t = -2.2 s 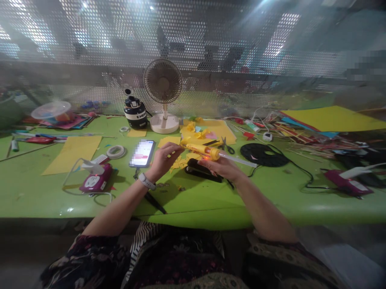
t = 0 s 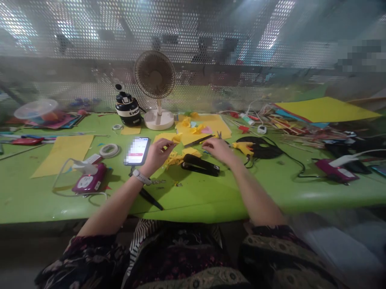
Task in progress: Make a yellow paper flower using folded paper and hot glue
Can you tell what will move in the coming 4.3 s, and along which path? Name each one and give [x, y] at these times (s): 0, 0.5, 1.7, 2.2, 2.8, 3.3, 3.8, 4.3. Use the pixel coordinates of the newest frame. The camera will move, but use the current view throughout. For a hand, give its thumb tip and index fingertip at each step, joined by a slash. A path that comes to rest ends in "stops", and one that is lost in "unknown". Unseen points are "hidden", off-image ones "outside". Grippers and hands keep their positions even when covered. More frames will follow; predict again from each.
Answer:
yellow paper flower with stem: [175, 140] [174, 139] [182, 150] [185, 150] stops
left hand: [176, 145]/[174, 146] [175, 145]/[174, 145] [182, 147]/[179, 148] [186, 154]/[185, 152] [187, 155]/[183, 153] stops
right hand: [203, 148]/[202, 149] [182, 171]/[178, 171] [183, 157]/[185, 155] [187, 151]/[191, 150] [187, 151]/[189, 151] [188, 152]/[189, 150] [187, 154]/[186, 153] [186, 154]/[187, 154]

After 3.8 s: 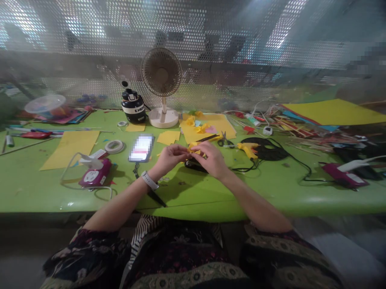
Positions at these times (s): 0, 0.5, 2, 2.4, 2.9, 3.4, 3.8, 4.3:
right hand: [191, 153]/[190, 152] [190, 153]/[191, 153] [199, 148]/[197, 147] [199, 148]/[196, 148] [198, 148]/[196, 149] [198, 148]/[195, 149] [194, 151]/[197, 146] [197, 152]/[196, 145]

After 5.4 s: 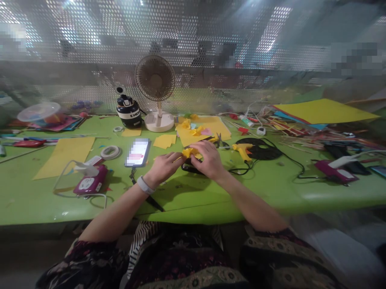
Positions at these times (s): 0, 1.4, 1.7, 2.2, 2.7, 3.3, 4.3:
yellow paper flower with stem: [188, 153] [186, 152] [186, 152] [187, 149] [185, 149] [185, 151] [204, 125]
left hand: [181, 160]/[184, 159] [183, 158]/[185, 157] [182, 157]/[184, 157] [179, 157]/[182, 154] [180, 153]/[177, 146] [181, 154]/[177, 159] [178, 152]/[176, 157]
right hand: [192, 153]/[188, 148] [190, 153]/[188, 152] [190, 154]/[187, 151] [196, 148]/[195, 145] [195, 148]/[192, 149] [192, 152]/[190, 146] [206, 128]/[205, 126]

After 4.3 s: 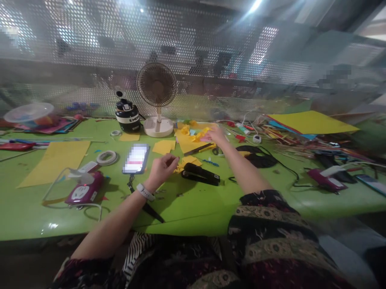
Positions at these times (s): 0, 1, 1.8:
left hand: [179, 160]/[177, 164] [159, 161]/[159, 157] [169, 153]/[163, 150]
right hand: [205, 135]/[204, 133] [196, 157]/[193, 156] [196, 160]/[194, 159]

